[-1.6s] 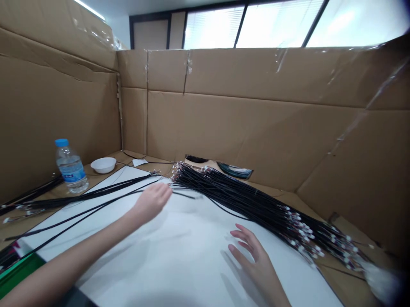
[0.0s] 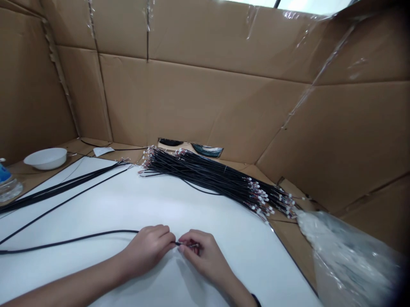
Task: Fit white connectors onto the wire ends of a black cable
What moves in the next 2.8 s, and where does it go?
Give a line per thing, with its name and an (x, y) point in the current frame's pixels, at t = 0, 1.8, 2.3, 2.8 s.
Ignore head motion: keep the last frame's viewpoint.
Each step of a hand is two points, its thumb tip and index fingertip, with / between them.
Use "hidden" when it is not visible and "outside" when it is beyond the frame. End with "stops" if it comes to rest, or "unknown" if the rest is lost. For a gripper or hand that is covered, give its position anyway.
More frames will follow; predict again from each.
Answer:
black cable with exposed wire ends: (96, 235) (83, 240) (105, 240) (114, 239)
left hand: (174, 240)/(171, 245) (171, 249)/(170, 253) (179, 254)/(175, 255) (176, 245)/(169, 251)

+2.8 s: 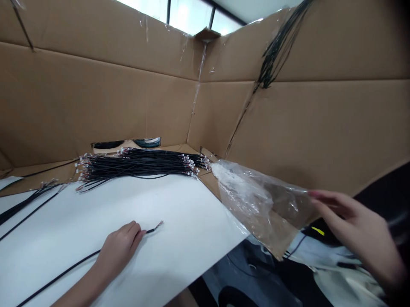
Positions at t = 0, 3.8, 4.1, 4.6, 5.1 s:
black cable with exposed wire ends: (72, 268) outside outside outside (37, 279)
small white connector: hidden (225, 208) (163, 195) (158, 203) (146, 203)
clear plastic bag of connectors: (259, 203) (243, 186) stops
left hand: (142, 229)/(138, 239) (130, 221)/(128, 230) (123, 223)/(119, 235) (136, 226)/(134, 229) (135, 214)/(135, 222)
right hand: (307, 197)/(307, 195) (202, 204)/(202, 205) (155, 197)/(154, 200) (151, 199)/(150, 199) (145, 199)/(144, 201)

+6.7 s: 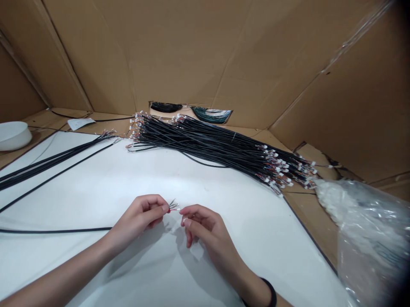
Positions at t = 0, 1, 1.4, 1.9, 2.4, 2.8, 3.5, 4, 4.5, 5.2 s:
left hand: (170, 206)/(167, 216) (171, 204)/(168, 215) (172, 206)/(169, 217) (172, 207)/(170, 217) (172, 206)/(170, 217) (172, 206)/(170, 216) (170, 202)/(173, 200) (165, 207)/(179, 212) (172, 210)/(176, 215) (172, 217)/(172, 220)
right hand: (183, 219)/(179, 216) (184, 223)/(177, 213) (185, 223)/(176, 213) (189, 225)/(180, 213) (189, 225)/(181, 215) (189, 227)/(180, 216) (187, 231)/(177, 219) (183, 234)/(173, 220) (183, 226)/(176, 217) (187, 215)/(182, 216)

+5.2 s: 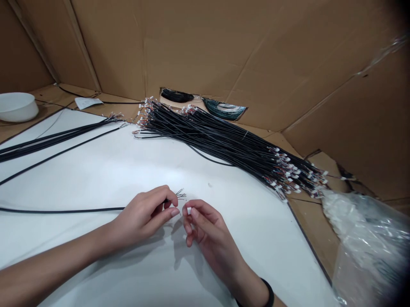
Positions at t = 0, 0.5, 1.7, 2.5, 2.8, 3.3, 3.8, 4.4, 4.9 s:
black cable with exposed wire ends: (83, 211) (90, 210) (98, 206) (96, 207) (95, 207) (94, 208) stops
small white connector: (189, 211) (184, 219) stops
left hand: (175, 207)/(174, 211) (171, 211)/(171, 216) (173, 219)/(176, 223) (173, 221)/(177, 223) (173, 222)/(176, 226) (174, 220)/(177, 224) (170, 211)/(179, 212) (168, 210)/(175, 212) (167, 213)/(176, 213)
right hand: (190, 208)/(185, 208) (185, 215)/(184, 218) (187, 217)/(185, 220) (180, 220)/(183, 223) (177, 224)/(182, 223) (177, 224)/(181, 223) (182, 215)/(186, 211) (183, 216)/(186, 214) (182, 216)/(185, 211)

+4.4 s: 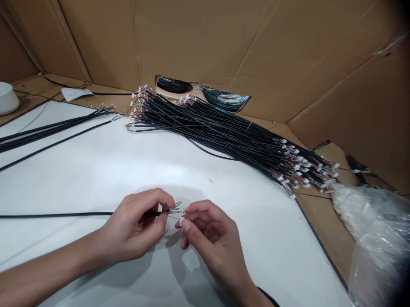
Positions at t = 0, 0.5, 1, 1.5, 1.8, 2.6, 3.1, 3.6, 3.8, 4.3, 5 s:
right hand: (180, 218)/(185, 215) (180, 218)/(183, 212) (181, 218)/(184, 214) (184, 223)/(182, 216) (186, 223)/(181, 216) (182, 223)/(181, 217) (183, 224)/(181, 223) (182, 221)/(183, 217) (182, 221)/(183, 216) (182, 222)/(181, 219) (183, 223)/(181, 219)

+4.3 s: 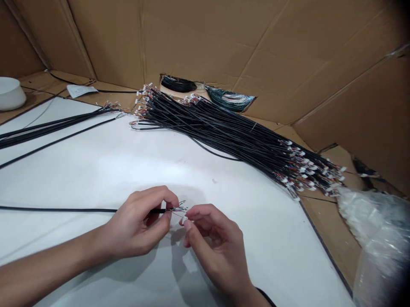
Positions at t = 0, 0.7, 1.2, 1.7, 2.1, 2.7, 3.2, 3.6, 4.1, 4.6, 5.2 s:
black cable with exposed wire ends: (74, 210) (74, 210) (74, 210) (72, 211) (66, 212) (28, 221) (31, 216) (53, 210) (66, 206) (52, 204) (29, 213)
small white connector: (184, 220) (185, 218) (186, 217) (184, 219) (182, 220) (179, 213) (174, 219) (176, 225) hidden hidden hidden
left hand: (166, 212)/(175, 213) (167, 209)/(175, 212) (167, 210)/(175, 212) (168, 209)/(176, 215) (172, 214)/(179, 217) (174, 212)/(176, 214) (171, 220)/(171, 222) (169, 222)/(171, 227) (173, 233)/(174, 241) (172, 232)/(173, 237) (167, 243)/(170, 248)
right hand: (185, 221)/(185, 218) (187, 222)/(185, 218) (186, 217)/(184, 220) (182, 218)/(184, 224) (182, 218)/(182, 223) (180, 213)/(181, 215) (175, 217)/(177, 224) (175, 223)/(179, 229) (175, 232)/(180, 239) (178, 228)/(178, 241) (172, 237)/(173, 244)

